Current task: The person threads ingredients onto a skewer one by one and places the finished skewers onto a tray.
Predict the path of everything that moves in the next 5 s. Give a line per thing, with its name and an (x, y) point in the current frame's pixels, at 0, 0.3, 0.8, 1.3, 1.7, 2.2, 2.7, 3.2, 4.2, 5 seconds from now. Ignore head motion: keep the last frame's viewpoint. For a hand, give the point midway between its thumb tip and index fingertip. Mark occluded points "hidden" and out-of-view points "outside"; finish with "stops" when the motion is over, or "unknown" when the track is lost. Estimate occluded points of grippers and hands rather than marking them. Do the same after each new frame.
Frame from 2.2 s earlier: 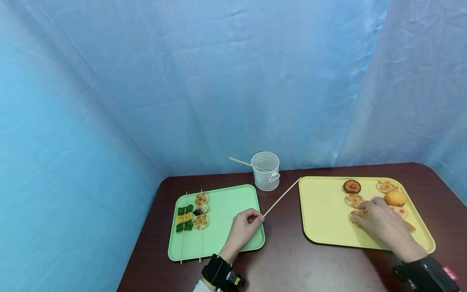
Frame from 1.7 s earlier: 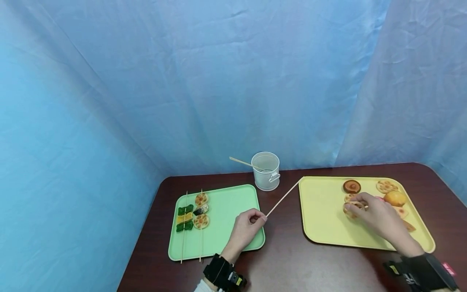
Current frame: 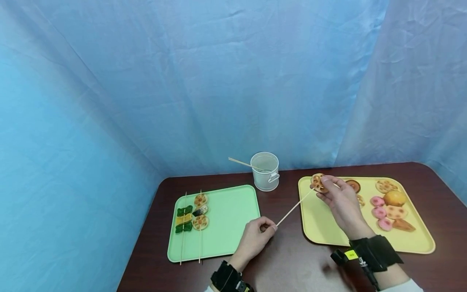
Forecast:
lotus root slice: (319, 182) (319, 182) (320, 184) (319, 184) (317, 188) (309, 194) (300, 202) (295, 207) (282, 209) (281, 210)
left hand: (277, 227) (278, 227) (277, 227) (277, 226) (277, 225) (285, 225) (290, 220) (291, 219) (280, 219) (279, 221)
right hand: (323, 177) (323, 178) (324, 178) (323, 179) (321, 181) (312, 189) (303, 196) (297, 203) (349, 188) (354, 200)

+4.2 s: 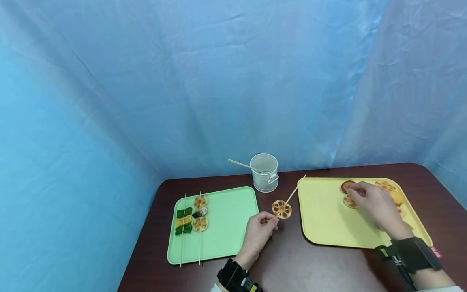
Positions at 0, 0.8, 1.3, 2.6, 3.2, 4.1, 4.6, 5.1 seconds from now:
bamboo skewer: (285, 206) (284, 207) (284, 207) (293, 214) stops
lotus root slice: (282, 209) (281, 211) (281, 211) (287, 220) stops
lotus root slice: (352, 202) (352, 200) (348, 205) (328, 188) (325, 185) (313, 191) (308, 196) (303, 203)
left hand: (279, 220) (279, 221) (278, 222) (283, 229) (283, 230) (283, 229) stops
right hand: (347, 189) (352, 200) (346, 203) (328, 183) (326, 180) (316, 184) (311, 190) (305, 197)

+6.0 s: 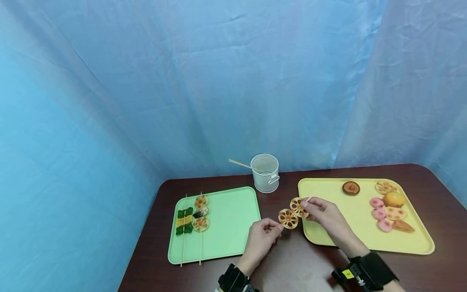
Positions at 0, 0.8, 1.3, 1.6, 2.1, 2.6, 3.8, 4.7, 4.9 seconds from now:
brown mushroom cap: (351, 188) (351, 188) (351, 188) (350, 188) (348, 188) (349, 189) (326, 190) stops
right hand: (303, 203) (350, 173) (354, 180) (354, 183) (348, 189) (346, 186) (325, 185) stops

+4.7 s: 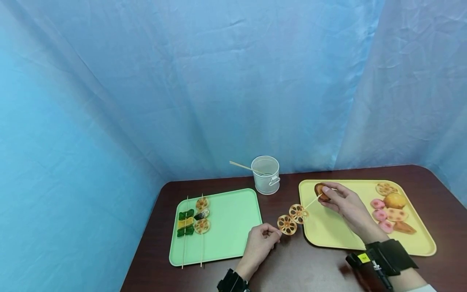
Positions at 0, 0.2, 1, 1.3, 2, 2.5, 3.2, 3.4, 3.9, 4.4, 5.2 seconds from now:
bamboo skewer: (293, 219) (293, 219) (293, 219) (294, 219) (294, 218) (295, 216) (294, 216) (292, 217) (285, 216) (270, 217) (228, 223)
lotus root slice: (287, 225) (287, 225) (288, 226) (288, 224) (288, 223) (289, 221) (288, 222) (285, 223) (279, 221) (265, 223) (228, 223)
lotus root slice: (298, 213) (299, 214) (299, 214) (299, 213) (300, 212) (300, 210) (299, 212) (297, 212) (290, 210) (274, 210) (230, 209)
brown mushroom cap: (323, 192) (323, 192) (322, 194) (320, 195) (316, 196) (311, 199) (310, 201) (308, 201) (300, 198) (284, 197) (232, 197)
left hand: (283, 233) (283, 233) (283, 234) (284, 233) (284, 231) (284, 230) (281, 231) (280, 232) (273, 232) (261, 234) (229, 235)
right hand: (323, 186) (323, 186) (321, 189) (318, 189) (314, 194) (309, 197) (309, 198) (306, 197) (301, 193) (313, 191) (314, 191)

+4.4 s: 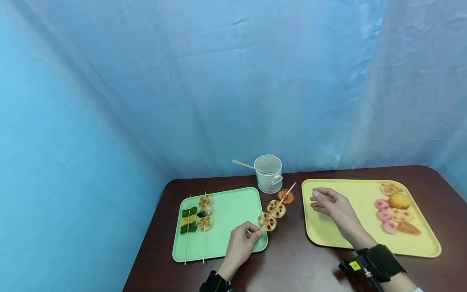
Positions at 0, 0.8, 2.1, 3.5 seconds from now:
bamboo skewer: (272, 216) (231, 221) (219, 221) (218, 215)
lotus root slice: (267, 221) (230, 222) hidden hidden
lotus root slice: (277, 209) (232, 208) (220, 209) hidden
brown mushroom cap: (286, 196) (234, 195) (220, 199) (217, 200)
left hand: (263, 232) (231, 233) (228, 211) (237, 162)
right hand: (316, 190) (317, 190) (316, 194) (319, 202)

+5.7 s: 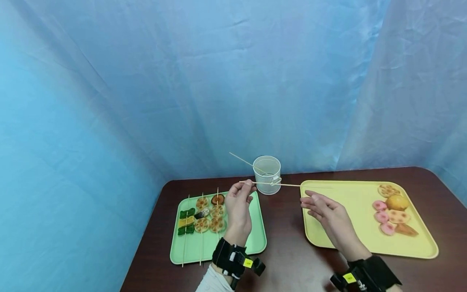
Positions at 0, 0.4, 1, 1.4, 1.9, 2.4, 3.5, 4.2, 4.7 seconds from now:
bamboo skewer: (279, 184) (287, 189) (292, 199) (297, 210) (298, 213) (290, 206) (287, 208) (287, 207) (291, 210)
pink round food piece: (387, 228) (387, 228) (387, 228) (387, 228) (387, 228) hidden (389, 225) (375, 220) (350, 208)
left hand: (250, 181) (254, 188) (260, 194) (283, 215) (287, 224) (280, 225) stops
right hand: (310, 194) (317, 190) (322, 193) (319, 192) (319, 193) (353, 198) (390, 225) (369, 219) (344, 206)

